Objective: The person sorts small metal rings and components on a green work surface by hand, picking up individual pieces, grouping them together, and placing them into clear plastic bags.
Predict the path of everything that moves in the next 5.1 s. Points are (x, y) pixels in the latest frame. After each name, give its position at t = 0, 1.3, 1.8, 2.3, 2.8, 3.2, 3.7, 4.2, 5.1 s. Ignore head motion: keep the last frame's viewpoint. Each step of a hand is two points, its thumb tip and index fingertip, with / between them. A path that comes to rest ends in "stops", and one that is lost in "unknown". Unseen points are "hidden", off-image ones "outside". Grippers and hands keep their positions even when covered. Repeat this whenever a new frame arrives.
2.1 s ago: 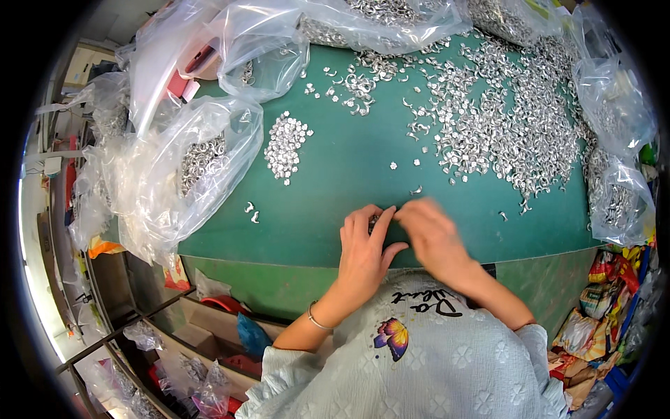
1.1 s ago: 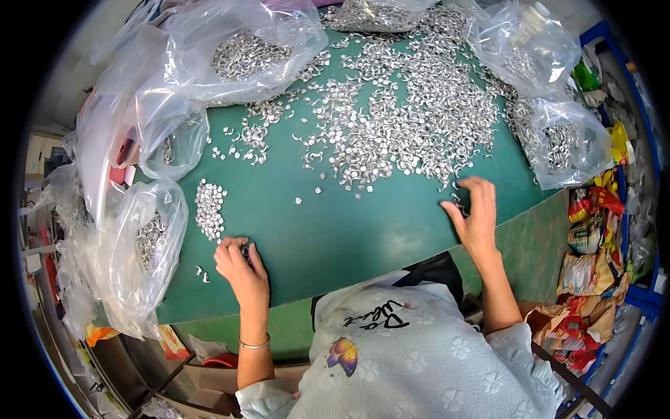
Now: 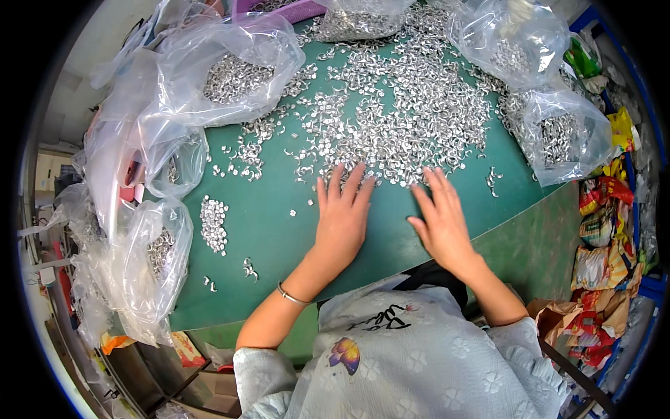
left hand: (364, 206)/(371, 182) (381, 227)/(373, 206) (378, 184)/(380, 157) (390, 171)/(393, 141) (361, 194)/(363, 165) (366, 225)/(370, 195) (336, 160)/(339, 145) (359, 223)/(360, 202) (372, 235)/(379, 218)
right hand: (414, 217)/(417, 190) (527, 146)/(529, 138) (412, 151)/(405, 138) (571, 139)/(574, 131) (382, 211)/(384, 173) (425, 168)/(416, 153) (395, 179)/(391, 147) (421, 187)/(419, 177) (417, 202)/(415, 191)

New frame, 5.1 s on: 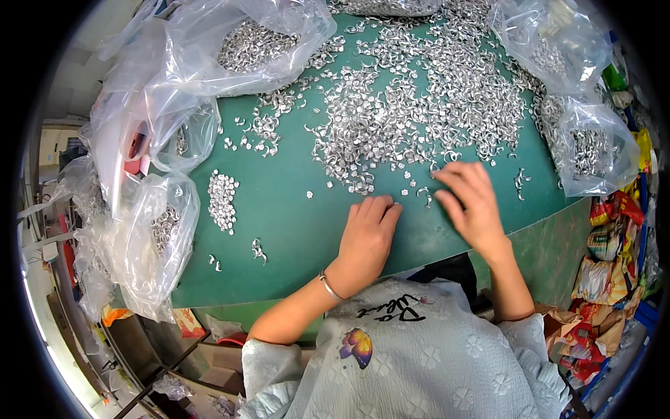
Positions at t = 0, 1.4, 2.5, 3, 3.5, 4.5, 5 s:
left hand: (391, 224)/(401, 208) (383, 238)/(382, 220) (359, 251)/(354, 227) (359, 244)/(360, 229) (354, 237)/(354, 219) (368, 208)/(368, 195) (377, 217)/(379, 200)
right hand: (443, 195)/(442, 183) (493, 190)/(499, 178) (422, 212)/(424, 202) (428, 182)/(423, 159) (440, 202)/(436, 187) (415, 235)/(412, 212) (450, 215)/(457, 197)

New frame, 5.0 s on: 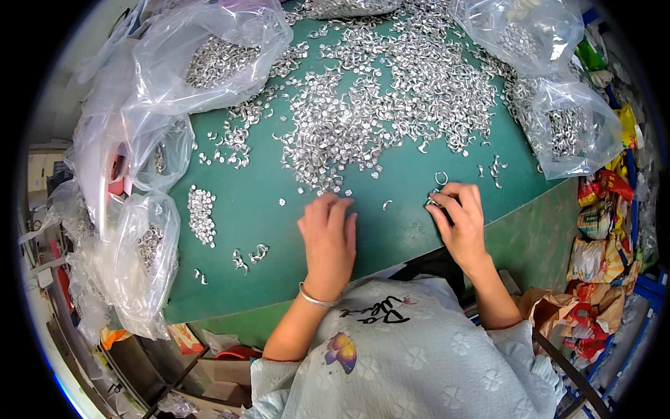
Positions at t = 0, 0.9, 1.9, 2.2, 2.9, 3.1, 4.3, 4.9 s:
small silver ring: (441, 178) hidden (423, 189) (426, 194) outside hidden hidden hidden
left hand: (352, 218)/(352, 201) (435, 196)/(442, 181) (412, 184)/(414, 157) (416, 195)/(419, 169) (341, 212)/(332, 181) (348, 211)/(349, 180) (281, 256)/(272, 243) (274, 257)/(256, 247)
right hand: (427, 210)/(432, 191) (479, 169)/(485, 164) (425, 191)/(426, 178) (429, 195)/(429, 192) outside (431, 139)/(433, 110) (335, 224)/(334, 221) (212, 265)/(211, 260)

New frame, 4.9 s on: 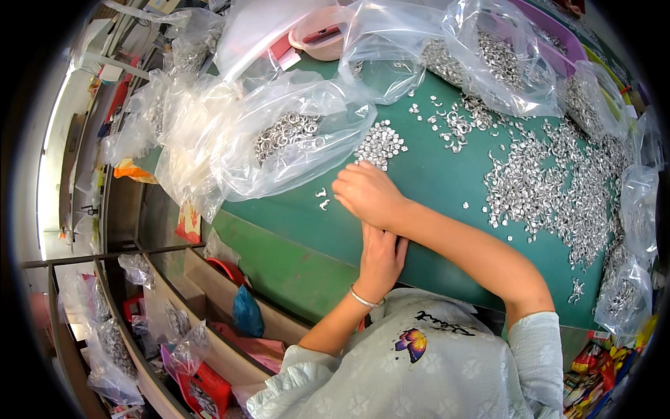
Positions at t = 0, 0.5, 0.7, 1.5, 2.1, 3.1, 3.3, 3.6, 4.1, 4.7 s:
left hand: (404, 235)/(401, 216) (406, 233)/(400, 209) (395, 230)/(396, 215) (448, 202)/(450, 197) (451, 249)/(460, 238) (452, 263)/(463, 253) (462, 269)/(473, 255) (461, 274)/(473, 264) (465, 275)/(478, 262) (458, 227)/(467, 218)
right hand: (340, 197)/(344, 192) (475, 209)/(477, 184) (477, 250)/(478, 224) (503, 226)/(510, 216) (476, 249)/(481, 221) (485, 262)/(485, 255) (487, 248)/(488, 239) (482, 224)/(479, 213) (495, 259)/(498, 247) (493, 238)/(491, 225)

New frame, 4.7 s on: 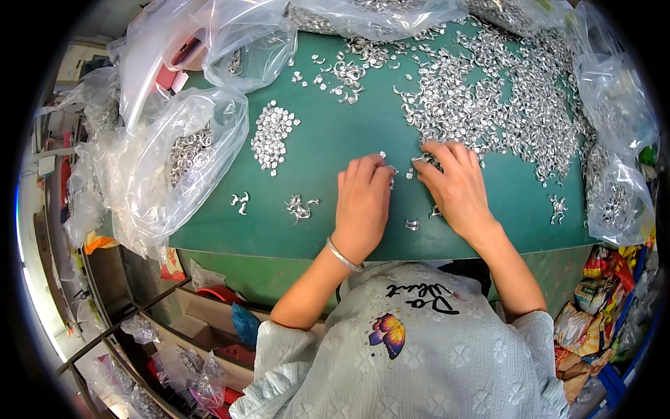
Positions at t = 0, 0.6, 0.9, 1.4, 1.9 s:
left hand: (386, 182)/(390, 171) (385, 187)/(391, 168) (412, 185)/(419, 163) (420, 178)/(430, 165) (382, 175)/(387, 160)
right hand: (430, 181)/(422, 168) (450, 193)/(451, 187) (454, 205)/(455, 196) (449, 182)/(451, 173) (434, 179)/(439, 167)

